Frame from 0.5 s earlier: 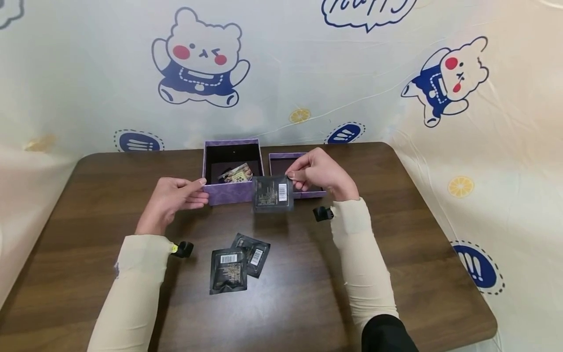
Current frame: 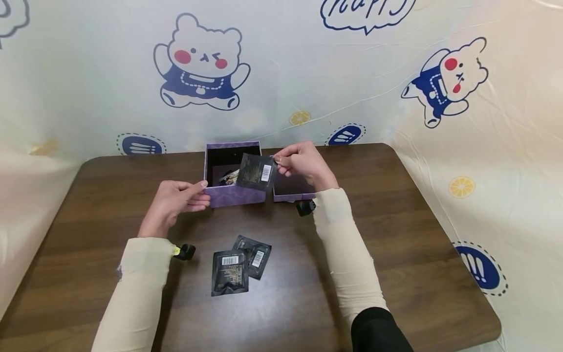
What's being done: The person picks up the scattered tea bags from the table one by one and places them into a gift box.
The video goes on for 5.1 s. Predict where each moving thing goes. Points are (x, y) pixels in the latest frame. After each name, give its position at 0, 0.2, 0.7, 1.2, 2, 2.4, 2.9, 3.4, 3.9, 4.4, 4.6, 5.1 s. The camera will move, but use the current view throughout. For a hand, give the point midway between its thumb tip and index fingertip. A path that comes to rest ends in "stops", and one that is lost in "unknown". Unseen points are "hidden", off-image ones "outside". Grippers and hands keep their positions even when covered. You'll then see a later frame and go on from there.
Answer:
black tea bag packet: (256, 172) (251, 166) (243, 162) (241, 166) (236, 176) (231, 176) stops
right hand: (266, 161) (261, 155) (249, 150) (243, 155) (246, 161) (251, 161) (247, 179) (238, 219) (234, 249) (234, 255) (236, 254) (239, 247)

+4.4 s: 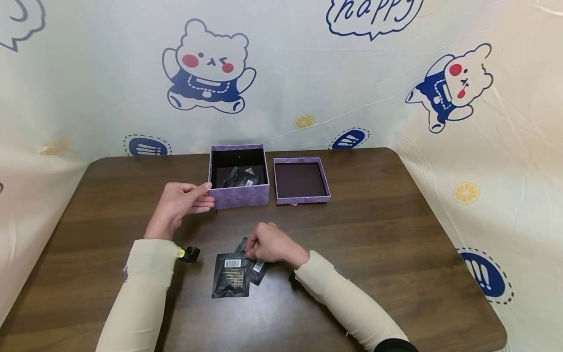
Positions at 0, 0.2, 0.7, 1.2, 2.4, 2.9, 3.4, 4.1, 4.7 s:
black tea bag packet: (231, 275) (233, 275) (236, 271) (243, 236) (239, 174) (243, 164) (244, 167) (243, 175) (244, 177)
right hand: (237, 257) (239, 256) (243, 248) (254, 217) (253, 168) (256, 160) (250, 163) stops

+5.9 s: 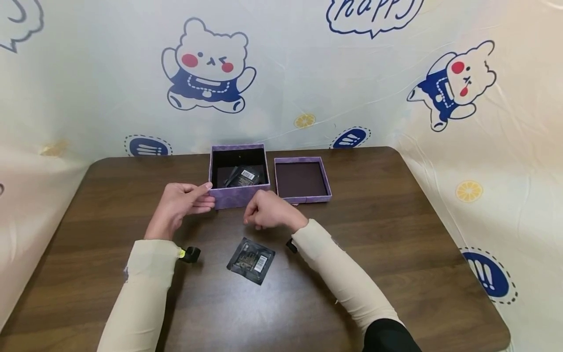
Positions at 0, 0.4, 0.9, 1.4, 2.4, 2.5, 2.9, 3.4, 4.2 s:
black tea bag packet: (252, 260) (252, 260) (252, 264) (249, 267) (252, 245) (252, 242) (247, 214) (242, 177) (250, 165)
right hand: (236, 223) (234, 237) (235, 242) (240, 240) (247, 221) (248, 216) (246, 192) (251, 165) (255, 154)

